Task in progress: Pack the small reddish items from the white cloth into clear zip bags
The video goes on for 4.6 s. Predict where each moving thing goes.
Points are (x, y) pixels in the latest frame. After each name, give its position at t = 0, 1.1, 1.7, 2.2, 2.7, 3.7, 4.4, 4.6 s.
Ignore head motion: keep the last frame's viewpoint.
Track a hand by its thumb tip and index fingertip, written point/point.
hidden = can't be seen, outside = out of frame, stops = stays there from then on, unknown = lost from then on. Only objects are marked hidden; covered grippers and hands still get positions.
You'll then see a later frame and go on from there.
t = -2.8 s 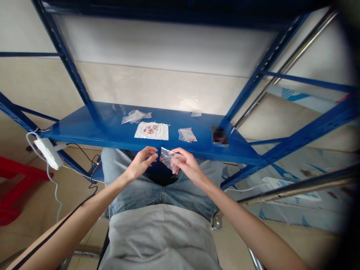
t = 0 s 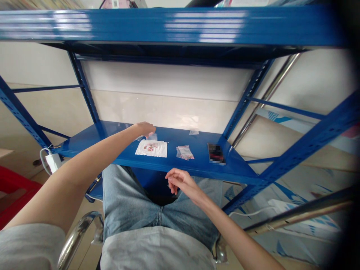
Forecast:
small clear zip bag: (151, 137) (132, 134) (130, 134) hidden hidden hidden hidden hidden
small clear zip bag: hidden hidden (182, 151) (155, 170) (157, 182) (160, 183) (160, 185) (160, 187)
left hand: (147, 138)/(151, 136) (137, 129)/(136, 131) (141, 145)/(136, 136) (156, 175)/(164, 178) (159, 186)/(161, 187) (156, 179)/(154, 175) (162, 186)/(158, 191) (163, 187)/(160, 191)
right hand: (168, 177)/(167, 178) (177, 166)/(174, 166) (187, 151)/(185, 153) (160, 181)/(155, 176) (165, 175)/(163, 177) (162, 182)/(161, 184) (160, 184)/(160, 187) (159, 185)/(160, 188)

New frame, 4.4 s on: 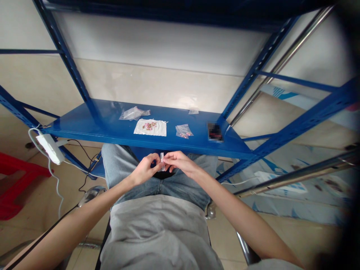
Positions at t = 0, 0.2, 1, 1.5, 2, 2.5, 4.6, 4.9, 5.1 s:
small clear zip bag: (162, 161) (162, 163) (162, 163) (160, 157) (165, 156) (163, 154) hidden (157, 117) (158, 118)
left hand: (165, 162)/(160, 166) (165, 162)/(162, 167) (161, 168)/(159, 174) (158, 164)/(157, 169) (155, 159)/(155, 164) (160, 156)/(161, 156) unknown
right hand: (163, 160)/(162, 163) (162, 161)/(162, 164) (164, 168)/(164, 170) (164, 162)/(164, 155) (169, 158)/(165, 148) (167, 155)/(166, 148) (176, 148)/(174, 146) stops

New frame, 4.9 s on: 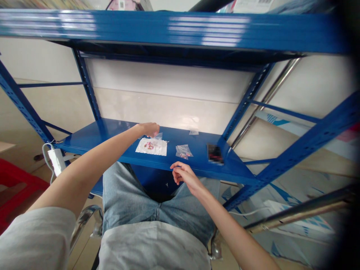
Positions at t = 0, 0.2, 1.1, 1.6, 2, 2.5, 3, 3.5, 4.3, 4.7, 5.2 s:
small clear zip bag: (157, 137) (159, 138) (157, 135) (135, 133) (137, 135) hidden hidden hidden hidden hidden hidden
small clear zip bag: (183, 151) (183, 151) (183, 151) (183, 151) (183, 150) (180, 147) (176, 154) (177, 156) (157, 166) (161, 175) (158, 177)
left hand: (155, 136)/(156, 137) (152, 137)/(156, 137) (150, 131)/(152, 133) (134, 130)/(130, 135) (134, 135)/(136, 131) (159, 169)/(163, 167) (155, 167)/(160, 168) (161, 175)/(164, 172) (156, 167)/(157, 171) (159, 172)/(156, 176) (157, 169)/(155, 170)
right hand: (173, 169)/(172, 168) (173, 169)/(172, 169) (173, 170)/(171, 170) (181, 164)/(176, 159) (180, 161)/(179, 154) (181, 162)/(179, 150) (176, 165)/(174, 158) (182, 162)/(180, 157) (161, 180)/(155, 168) (167, 168)/(166, 166) (163, 178)/(162, 178)

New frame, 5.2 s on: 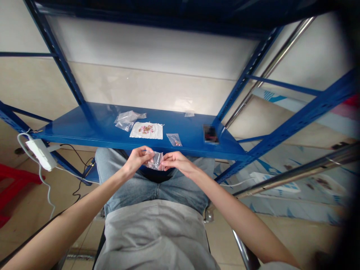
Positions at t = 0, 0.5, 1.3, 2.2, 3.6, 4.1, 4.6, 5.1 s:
small clear zip bag: (156, 160) (165, 157) (162, 158) (164, 156) (157, 161) (158, 163) stops
left hand: (155, 153)/(153, 154) (156, 155)/(156, 161) (161, 159)/(160, 164) (164, 165)/(164, 168) (159, 157)/(159, 166) stops

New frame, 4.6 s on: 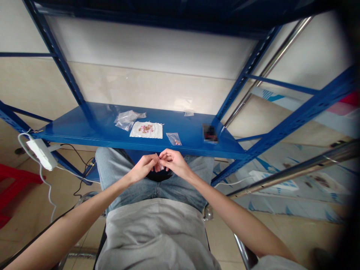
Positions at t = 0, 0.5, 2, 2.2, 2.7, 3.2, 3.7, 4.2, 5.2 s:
small clear zip bag: (158, 163) (158, 163) (159, 162) (158, 162) (158, 162) (159, 162) (161, 167) (154, 159) (162, 153)
left hand: (160, 157)/(160, 167) (160, 158)/(160, 167) (161, 161)/(158, 169) (160, 163)/(158, 170) (159, 165)/(158, 171) (160, 164)/(159, 171) (160, 162)/(159, 168) (159, 167)/(159, 170) (159, 155)/(159, 151)
right hand: (159, 161)/(159, 158) (159, 161)/(158, 157) (159, 159)/(158, 162) (158, 161)/(157, 163) (157, 163)/(159, 165) (159, 163)/(160, 165) (162, 164)/(164, 167) (162, 167)/(159, 160) (164, 157)/(167, 140)

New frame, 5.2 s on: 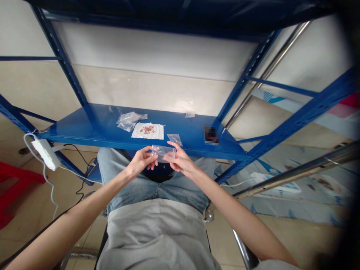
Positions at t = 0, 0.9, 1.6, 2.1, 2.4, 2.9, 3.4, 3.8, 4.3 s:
small clear zip bag: (163, 154) (162, 152) (140, 124) (133, 116) (141, 117) stops
left hand: (160, 156)/(160, 152) (160, 162)/(162, 158) (140, 131)/(141, 130) (132, 121)/(132, 120) (135, 118)/(136, 118) (139, 119)/(141, 119) (139, 116)/(141, 117) (138, 114)/(141, 116) (135, 112)/(140, 115)
right hand: (165, 157)/(168, 141) (170, 149)/(171, 141) (176, 145)/(176, 139) (173, 153)/(170, 144) (170, 153)/(169, 146) (169, 153)/(167, 151) (169, 153)/(167, 153) stops

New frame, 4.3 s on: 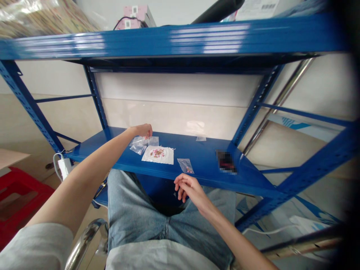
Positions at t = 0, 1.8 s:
small clear zip bag: (153, 141) (137, 144)
left hand: (146, 137)/(150, 138) (139, 148)/(132, 135)
right hand: (178, 182)/(175, 183) (186, 183)/(182, 169)

